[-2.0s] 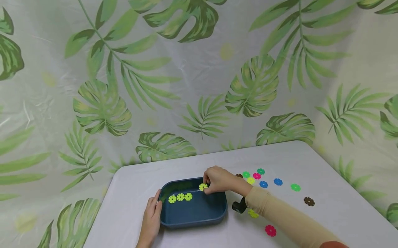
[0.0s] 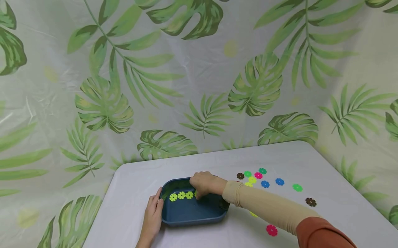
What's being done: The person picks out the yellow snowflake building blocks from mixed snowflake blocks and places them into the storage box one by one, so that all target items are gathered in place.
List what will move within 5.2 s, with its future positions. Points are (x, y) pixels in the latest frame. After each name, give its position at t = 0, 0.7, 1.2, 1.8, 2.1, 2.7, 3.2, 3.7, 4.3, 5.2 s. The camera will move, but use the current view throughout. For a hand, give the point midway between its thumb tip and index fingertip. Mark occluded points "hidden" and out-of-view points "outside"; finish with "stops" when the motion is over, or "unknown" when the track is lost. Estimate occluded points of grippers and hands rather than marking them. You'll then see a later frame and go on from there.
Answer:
right hand: (200, 194) (200, 194) (200, 193) (217, 165) (246, 158) (281, 174) (288, 198) (286, 207) (284, 207) (281, 202)

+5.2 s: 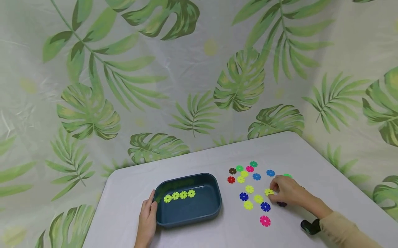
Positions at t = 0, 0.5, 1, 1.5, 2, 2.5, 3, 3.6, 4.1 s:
yellow snowflake block: (269, 192) (248, 180) (219, 178) (203, 183) (199, 187) (199, 189) stops
right hand: (271, 193) (251, 180) (223, 179) (206, 183) (204, 187) (202, 186) (200, 188) stops

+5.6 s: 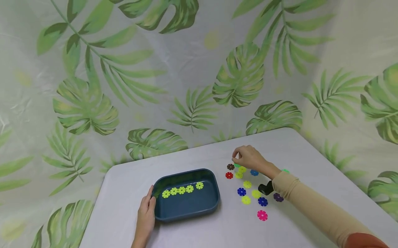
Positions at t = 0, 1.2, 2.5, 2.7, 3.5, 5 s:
yellow snowflake block: (242, 169) (242, 169) (243, 170) (243, 169) (208, 167) (167, 202)
right hand: (235, 159) (247, 170) (246, 170) (246, 169) (212, 167) (172, 202)

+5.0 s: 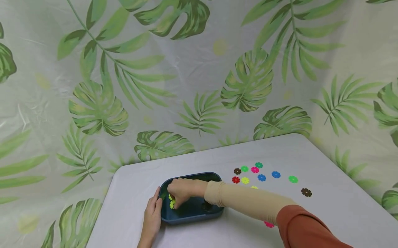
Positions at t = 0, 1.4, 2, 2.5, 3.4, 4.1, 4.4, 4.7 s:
right hand: (178, 204) (177, 208) (176, 204) (201, 166) (252, 175) (248, 180) stops

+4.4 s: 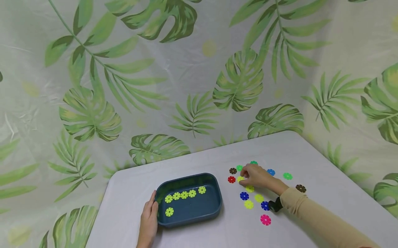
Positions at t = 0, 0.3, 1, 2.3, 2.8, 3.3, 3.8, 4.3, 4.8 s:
yellow snowflake block: (241, 179) (241, 179) (241, 177) (212, 170) (195, 183) (182, 191) (179, 198) (178, 203) (178, 205)
right hand: (243, 179) (243, 179) (243, 176) (213, 171) (198, 182) (186, 192) (183, 198) (181, 203) (181, 206)

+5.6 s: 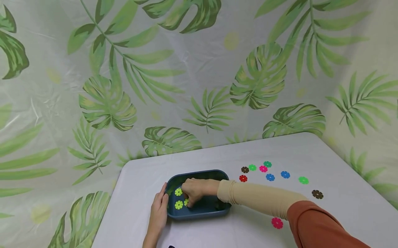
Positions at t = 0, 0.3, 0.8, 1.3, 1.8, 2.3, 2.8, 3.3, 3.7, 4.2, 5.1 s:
yellow snowflake block: hidden hidden hidden (263, 190) (263, 190) (263, 190) (263, 190) (262, 189) (253, 178) (232, 174) (208, 189)
right hand: (190, 202) (189, 195) (210, 168) (248, 166) (265, 182) (266, 192) (265, 190) (265, 188) (256, 178) (236, 175) (211, 191)

